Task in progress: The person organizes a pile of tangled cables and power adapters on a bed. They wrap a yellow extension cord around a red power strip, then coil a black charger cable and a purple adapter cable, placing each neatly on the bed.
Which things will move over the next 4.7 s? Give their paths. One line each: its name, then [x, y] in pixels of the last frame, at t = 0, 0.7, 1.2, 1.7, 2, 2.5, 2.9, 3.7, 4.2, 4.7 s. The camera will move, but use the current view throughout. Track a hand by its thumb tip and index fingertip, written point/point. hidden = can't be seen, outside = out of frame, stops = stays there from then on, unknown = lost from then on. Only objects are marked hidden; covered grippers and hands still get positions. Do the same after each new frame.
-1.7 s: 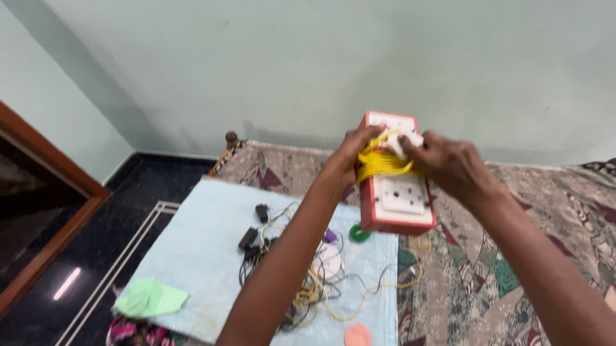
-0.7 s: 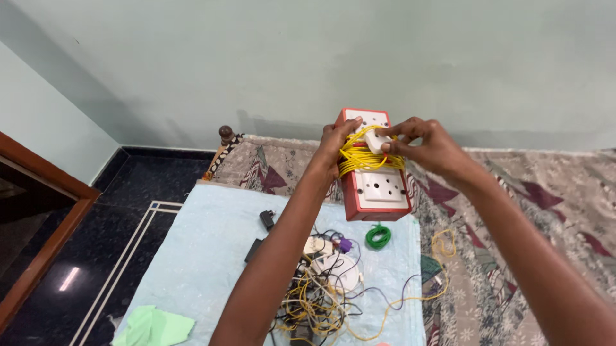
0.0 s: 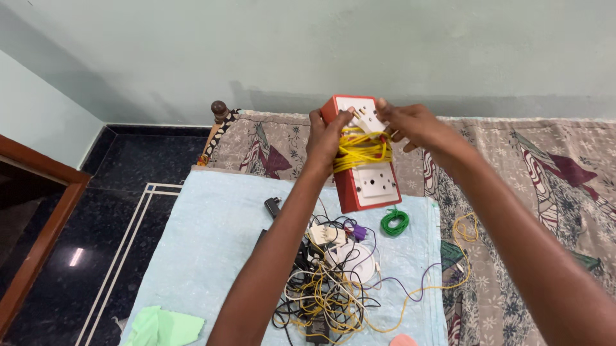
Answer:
red power strip with yellow cord: [362, 154] [365, 177] [388, 213] [402, 251] [421, 243] [416, 227] [421, 228] stops
left hand: [351, 110]/[332, 111] [325, 153]/[317, 144] [349, 177]/[368, 173] [375, 225]/[383, 227] [386, 236]/[386, 237] [393, 263]/[380, 252] [382, 266]/[374, 259] [313, 266]/[309, 261] [284, 302]/[286, 298] [300, 303]/[300, 298]
right hand: [372, 116]/[380, 120] [413, 105]/[409, 129] [409, 171]/[414, 169] [407, 255]/[412, 246] [423, 252]/[426, 250] [414, 242]/[421, 245] [416, 249]/[440, 250] [386, 299]/[389, 285] [354, 315]/[349, 297] [379, 283]/[373, 272]

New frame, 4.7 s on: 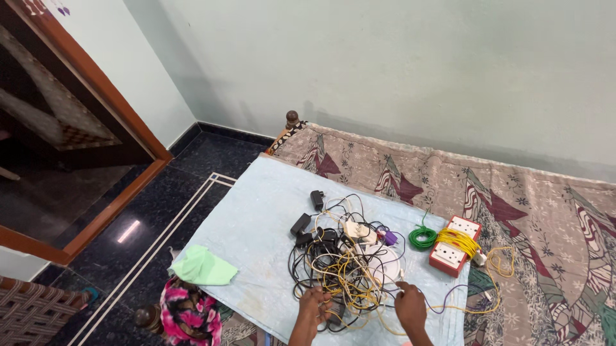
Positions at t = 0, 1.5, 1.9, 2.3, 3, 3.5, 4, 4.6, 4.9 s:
black charger with cable: [304, 239] [313, 245] [312, 239] [308, 216] [414, 129] [480, 29] [400, 83] [393, 120] [431, 166]
left hand: [322, 290]/[322, 287] [319, 259]/[303, 249] [316, 256]/[307, 253] [316, 224]/[309, 225] [412, 132]/[409, 126] [444, 43]/[450, 20] [396, 89]/[387, 81] [402, 109]/[383, 121] [428, 159]/[413, 148]
right hand: [402, 292]/[397, 281] [378, 252]/[378, 249] [355, 241]/[352, 237] [352, 235]/[349, 234] [411, 203]/[407, 214] [536, 146]/[511, 168] [513, 127]/[503, 153] [488, 147]/[491, 152] [496, 110]/[505, 109]

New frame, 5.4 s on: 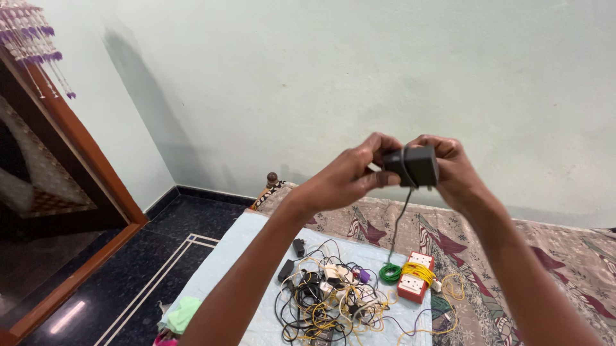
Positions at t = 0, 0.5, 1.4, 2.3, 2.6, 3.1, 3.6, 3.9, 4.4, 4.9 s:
black charger with cable: [412, 166] [347, 131] [397, 173] [304, 100] [310, 143] [324, 187] [349, 198] [353, 176] [322, 153] [309, 156]
left hand: [396, 181]/[398, 155] [343, 142]/[336, 121] [385, 184]/[388, 158] [296, 105]/[287, 91] [306, 144]/[299, 129] [318, 186]/[315, 176] [342, 198]/[350, 186] [343, 177]/[349, 162] [314, 153]/[316, 142] [303, 155]/[301, 147]
right hand: [409, 153]/[407, 159] [376, 196]/[373, 198] [407, 165]/[394, 154] [393, 114]/[384, 118] [369, 171]/[368, 173] [363, 181]/[368, 181] [370, 167]/[367, 166] [369, 170]/[360, 165] [343, 188]/[338, 177] [341, 198]/[342, 200]

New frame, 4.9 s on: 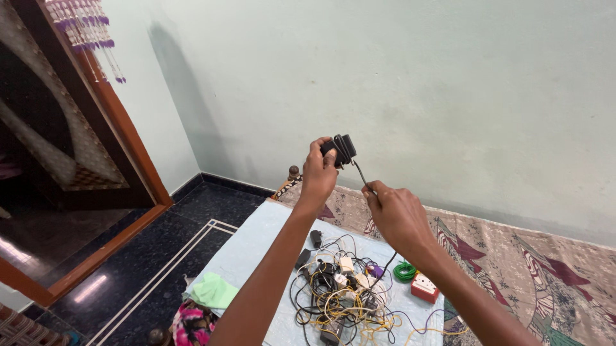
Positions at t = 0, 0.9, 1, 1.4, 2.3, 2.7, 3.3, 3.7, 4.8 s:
black charger with cable: [339, 150] [384, 177] [387, 177] [393, 162] [357, 146] [377, 149] [398, 176] [411, 167] [348, 132]
left hand: [333, 149]/[331, 141] [376, 175]/[382, 159] [379, 175]/[386, 159] [381, 161]/[389, 147] [353, 145]/[347, 136] [374, 149]/[363, 126] [389, 178]/[396, 155] [398, 170]/[403, 147] [346, 139]/[340, 120]
right hand: [368, 191]/[369, 194] [407, 159]/[403, 159] [409, 157]/[404, 158] [408, 147]/[398, 151] [372, 203]/[367, 197] [395, 167]/[402, 176] [410, 165]/[411, 162] [423, 146]/[417, 147] [370, 174]/[365, 177]

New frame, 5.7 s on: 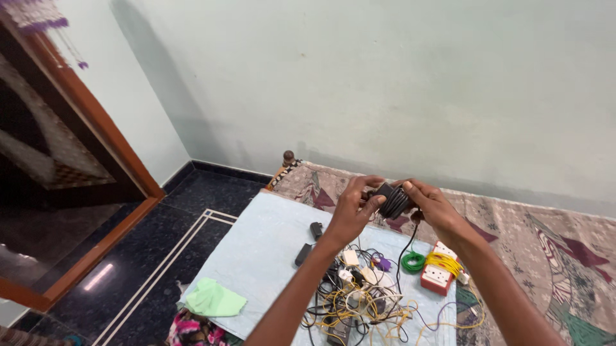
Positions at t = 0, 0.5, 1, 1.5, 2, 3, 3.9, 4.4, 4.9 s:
black charger with cable: [392, 200] [426, 232] [479, 182] [490, 147] outside [391, 203] [396, 203] [318, 156] [304, 167]
left hand: [383, 198]/[379, 178] [419, 228]/[419, 216] [438, 298]/[433, 295] [393, 272]/[391, 267] [370, 267]/[372, 265] [382, 195]/[391, 194] [381, 201]/[394, 197] [308, 162]/[313, 157] [298, 168]/[300, 169]
right hand: [407, 185]/[392, 191] [440, 220]/[432, 224] [509, 176]/[491, 184] [524, 139]/[502, 145] outside [396, 178]/[399, 179] [389, 158]/[397, 156] [364, 205]/[364, 204] [365, 216]/[367, 210]

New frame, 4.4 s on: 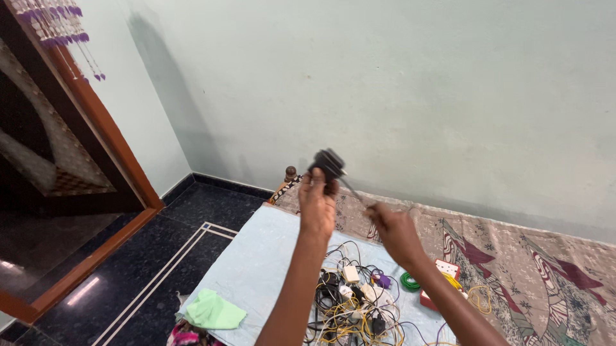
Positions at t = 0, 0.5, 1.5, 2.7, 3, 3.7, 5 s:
black charger with cable: [327, 165] [312, 176] [375, 196] [329, 178] [346, 190] [378, 197] [476, 247]
left hand: [318, 171]/[322, 167] [307, 177]/[309, 178] [371, 198]/[369, 188] [326, 175]/[325, 178] [346, 187]/[343, 185] [370, 197]/[376, 186] [476, 247]/[464, 231]
right hand: [369, 214]/[368, 213] [369, 224]/[370, 219] [400, 172]/[390, 168] [389, 214]/[385, 214] [397, 185]/[394, 185] [394, 175]/[382, 169] [511, 230]/[506, 222]

